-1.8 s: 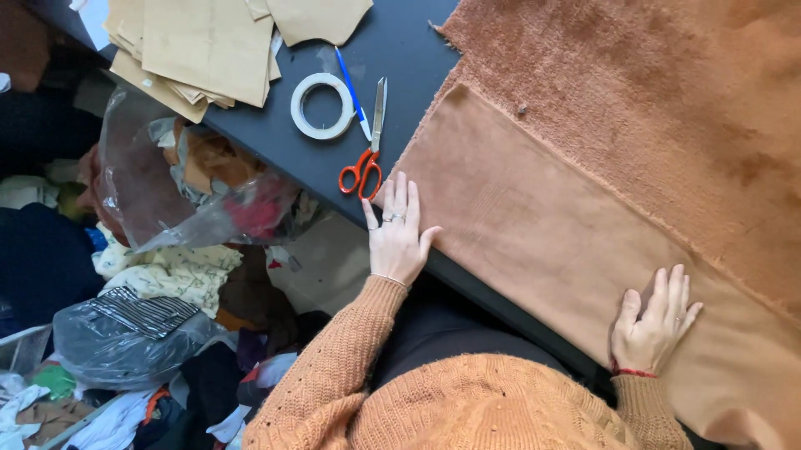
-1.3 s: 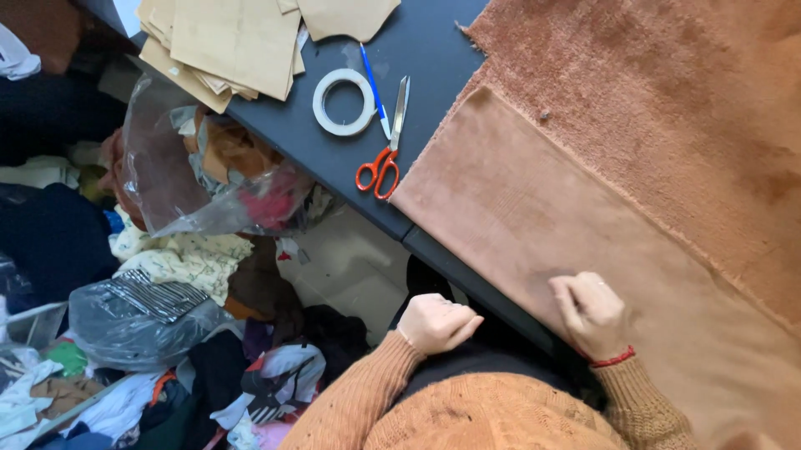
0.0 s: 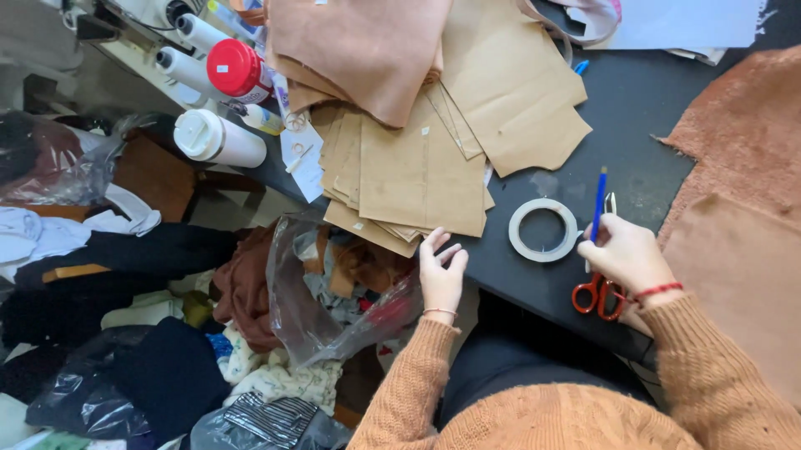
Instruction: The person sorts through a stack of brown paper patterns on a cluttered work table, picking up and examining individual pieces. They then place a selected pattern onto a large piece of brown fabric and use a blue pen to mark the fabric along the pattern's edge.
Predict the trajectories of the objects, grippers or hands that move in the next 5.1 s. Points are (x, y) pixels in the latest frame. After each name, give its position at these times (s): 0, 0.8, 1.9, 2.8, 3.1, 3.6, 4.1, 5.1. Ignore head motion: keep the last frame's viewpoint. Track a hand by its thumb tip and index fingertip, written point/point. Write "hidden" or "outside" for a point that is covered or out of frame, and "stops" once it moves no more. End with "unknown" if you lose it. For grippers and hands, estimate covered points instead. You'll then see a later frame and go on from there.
blue pen: (598, 215) (578, 228) (466, 221) (482, 118) (479, 109) (471, 116) (472, 117) (474, 101)
stack of brown paper patterns: (407, 175) (398, 171) (406, 167) (392, 151) (404, 150) (399, 152) (396, 149) (406, 150)
left hand: (462, 256)/(442, 231) (466, 212)/(423, 172) (393, 229)/(357, 219) (351, 207)/(353, 192) (360, 199)/(334, 190) (406, 197)/(387, 189) (371, 148)/(348, 134) (385, 167)/(347, 134)
right hand: (591, 247)/(591, 244) (569, 236)/(563, 252) (464, 227)/(455, 196) (461, 135)/(468, 138) (464, 123)/(476, 135) (455, 129)/(464, 140) (457, 130)/(466, 145) (456, 121)/(451, 114)

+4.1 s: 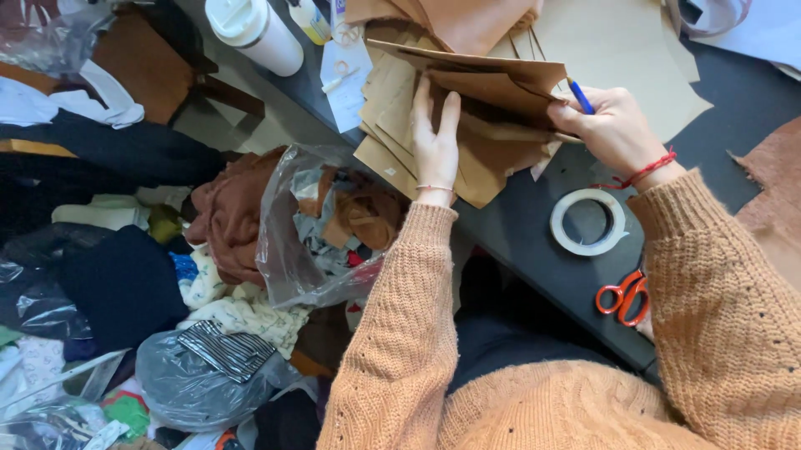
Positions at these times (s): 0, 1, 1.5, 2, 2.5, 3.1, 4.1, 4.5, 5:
blue pen: (582, 99) (592, 81) (602, 68) (755, 132) (737, 100) (786, 37) (596, 141) (606, 147) (589, 108)
stack of brown paper patterns: (463, 112) (471, 117) (473, 108) (465, 135) (465, 135) (485, 124) (510, 157) (527, 115) (529, 111)
pile of pinkish-brown cut fabric pieces: (444, 19) (444, 19) (444, 19) (444, 19) (444, 19) (444, 19) (444, 19) outside outside
large curved brown paper pattern: (626, 56) (626, 56) (626, 56) (626, 56) (747, 21) outside (697, 27) outside outside
left hand: (454, 100)/(427, 78) (453, 128)/(425, 78) (419, 148)/(408, 89) (435, 193)/(438, 163) (580, 200)/(590, 165) (598, 78)/(597, 33) (530, 106)/(550, 87) (495, 61)/(565, 25) (519, 120)/(531, 93)
right hand: (556, 110)/(557, 129) (560, 99)/(554, 89) (574, 88)/(562, 78) (701, 140)/(700, 117) (697, 70)/(706, 90) outside (575, 154)/(572, 135) (584, 140)/(591, 132) (574, 110)/(570, 76)

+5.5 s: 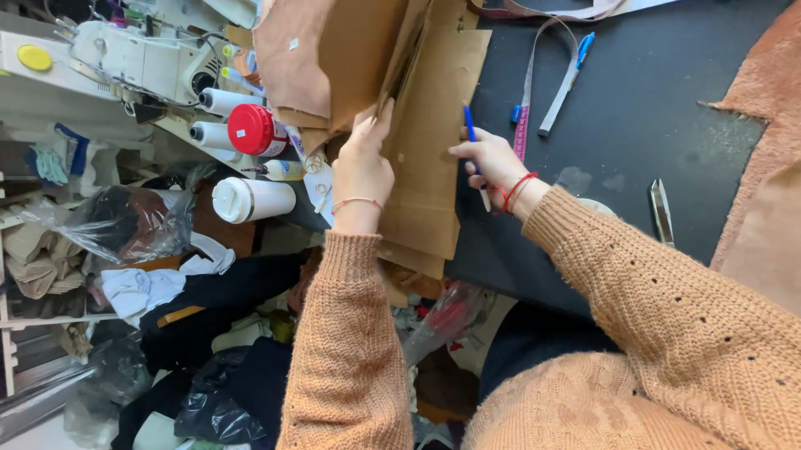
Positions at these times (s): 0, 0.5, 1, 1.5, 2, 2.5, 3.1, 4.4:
blue pen: (474, 150) (482, 130) (498, 116) (670, 221) (800, 244) (791, 221) outside outside
stack of brown paper patterns: (407, 138) (398, 105) (397, 95) (406, 190) stops
pile of pinkish-brown cut fabric pieces: (300, 63) (306, 65) (319, 54) (348, 73) stops
large curved brown paper pattern: (369, 50) (416, 64) (458, 76) (494, 87) stops
rectangular brown paper pattern: (438, 131) (438, 99) (449, 102) (606, 181) (704, 200) (700, 184) (728, 170) (733, 169)
rectangular brown paper pattern: hidden hidden hidden (577, 177) (604, 158) (587, 154) (585, 143) (739, 162)
rectangular brown paper pattern: hidden hidden hidden hidden hidden hidden (603, 196) (566, 119)
left hand: (374, 158)/(392, 99) (366, 154)/(382, 100) (375, 153)/(386, 103) (523, 228)/(510, 186) (544, 238)/(558, 213) (539, 225)/(544, 200) (533, 214)/(534, 209) (522, 196)/(522, 169)
right hand: (450, 151)/(457, 135) (461, 138)/(466, 117) (473, 143)/(481, 136) (629, 217)/(642, 227) (758, 227)/(763, 233) (751, 213)/(759, 213) (775, 196)/(785, 197) (780, 204)/(790, 202)

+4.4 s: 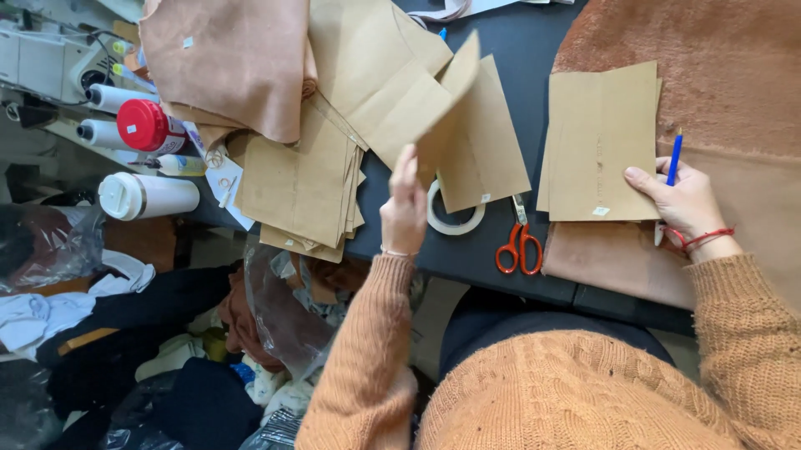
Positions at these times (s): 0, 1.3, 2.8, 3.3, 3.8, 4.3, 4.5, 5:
blue pen: (671, 177) (587, 161) (604, 163) (441, 177) (428, 170) (420, 176) (406, 169) (416, 164)
stack of brown paper patterns: (298, 181) (298, 181) (298, 181) (298, 181) (307, 133) (322, 148) (327, 172) (326, 133)
pile of pinkish-brown cut fabric pieces: (228, 65) (228, 65) (228, 65) (228, 65) (216, 35) (239, 47) (237, 54) (200, 37)
rectangular brown paper pattern: (598, 148) (526, 145) hidden hidden hidden hidden hidden hidden
rectangular brown paper pattern: (603, 141) (531, 146) hidden hidden hidden hidden hidden hidden
rectangular brown paper pattern: (444, 106) (468, 142) hidden hidden hidden hidden hidden hidden
left hand: (419, 183)/(410, 156) (400, 230)/(395, 196) (400, 215)/(420, 181) (360, 174)/(369, 156) (219, 167)/(232, 145) (258, 185)/(263, 149) (299, 195)/(307, 167) (219, 136)/(239, 134)
right hand: (634, 175)/(643, 173) (562, 174)/(571, 162) (588, 149)/(582, 147) (417, 160)/(404, 159) (409, 166)/(405, 144) (402, 168)/(397, 144) (386, 162)/(389, 135) (397, 164)/(400, 131)

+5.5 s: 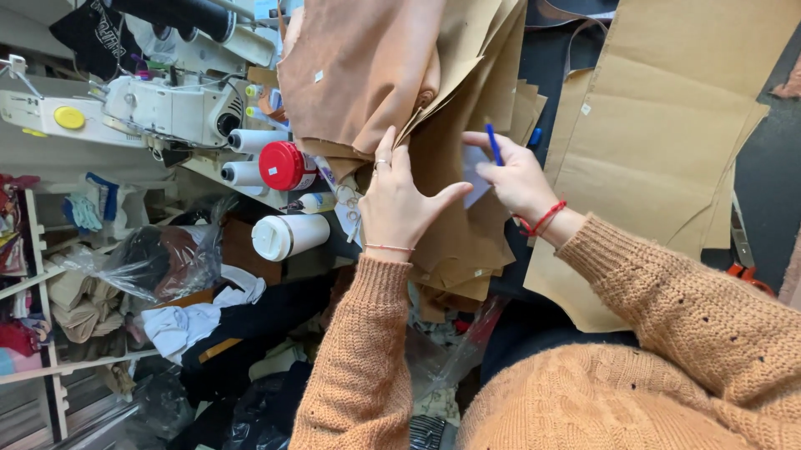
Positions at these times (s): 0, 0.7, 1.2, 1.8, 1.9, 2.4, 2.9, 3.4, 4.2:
blue pen: (498, 154) (526, 185) (501, 167) (503, 227) (506, 229) (528, 210) (542, 203) (615, 215) outside
stack of brown paper patterns: (457, 138) (455, 164) (458, 175) (460, 176) (461, 175) (450, 178) (459, 180) (458, 187) (443, 207)
pile of pinkish-brown cut fabric pieces: (357, 75) (355, 87) (359, 91) (355, 98) (356, 97) (357, 100) (352, 101) (354, 94) (371, 102)
rectangular brown paper pattern: hidden hidden (476, 187) (468, 198) (468, 198) (474, 209) (602, 159) stops
rectangular brown paper pattern with writing: hidden hidden hidden hidden hidden hidden (459, 212) (517, 197) (669, 272)
left hand: (470, 190)/(407, 146) (370, 168)/(397, 151) (405, 176)/(413, 145) (409, 175)/(424, 148) (407, 174)/(422, 150) (405, 175)/(420, 151) (408, 180)/(417, 154) (412, 189)/(421, 161) (637, 260)/(632, 247)
right hand: (487, 173)/(474, 136) (511, 180)/(515, 147) (484, 169)/(473, 140) (495, 246)/(493, 229) (500, 245)/(497, 233) (518, 248)/(522, 223) (529, 232)/(540, 202) (579, 212)/(579, 204) (775, 284)/(794, 258)

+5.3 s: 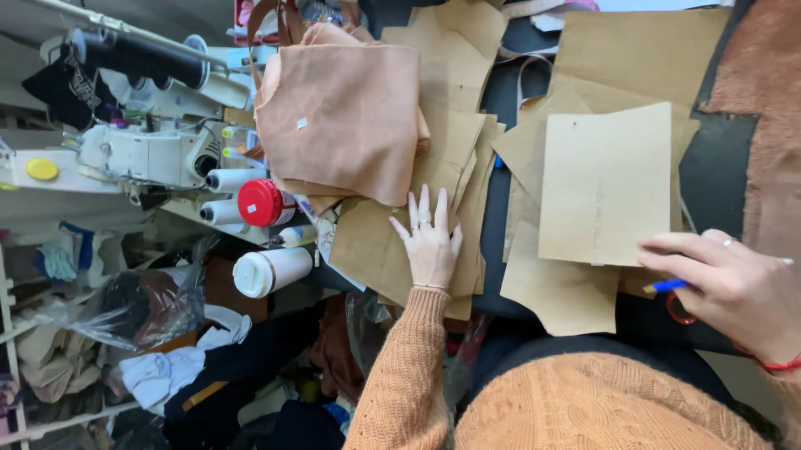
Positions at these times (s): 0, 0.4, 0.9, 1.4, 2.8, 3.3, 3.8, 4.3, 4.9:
blue pen: (682, 283) (510, 216) (506, 206) (507, 206) (441, 180) (488, 188) (450, 143) (410, 145) (432, 141)
stack of brown paper patterns: (419, 219) (420, 185) (405, 178) (409, 169) (408, 158) (388, 149) (398, 147) (394, 146) (396, 152)
pile of pinkish-brown cut fabric pieces: (340, 122) (326, 109) (304, 102) (317, 96) (321, 102) (298, 90) (312, 92) (315, 92) (319, 95)
rectangular brown paper pattern with writing: (606, 185) (607, 167) stops
left hand: (459, 227)/(443, 191) (352, 181)/(369, 169) (316, 158)/(332, 130) (319, 156)/(339, 125) (432, 213)/(385, 159) (326, 190)/(329, 145) (338, 204)/(340, 158) (342, 204)/(344, 159) (354, 190)/(352, 174)
right hand: (689, 273)/(649, 257) (494, 221)/(478, 215) (486, 204)/(487, 180) (486, 201)/(483, 174) (434, 201)/(408, 170) (469, 187)/(460, 160) (433, 159)/(438, 140) (398, 162)/(396, 156) (420, 159)/(426, 154)

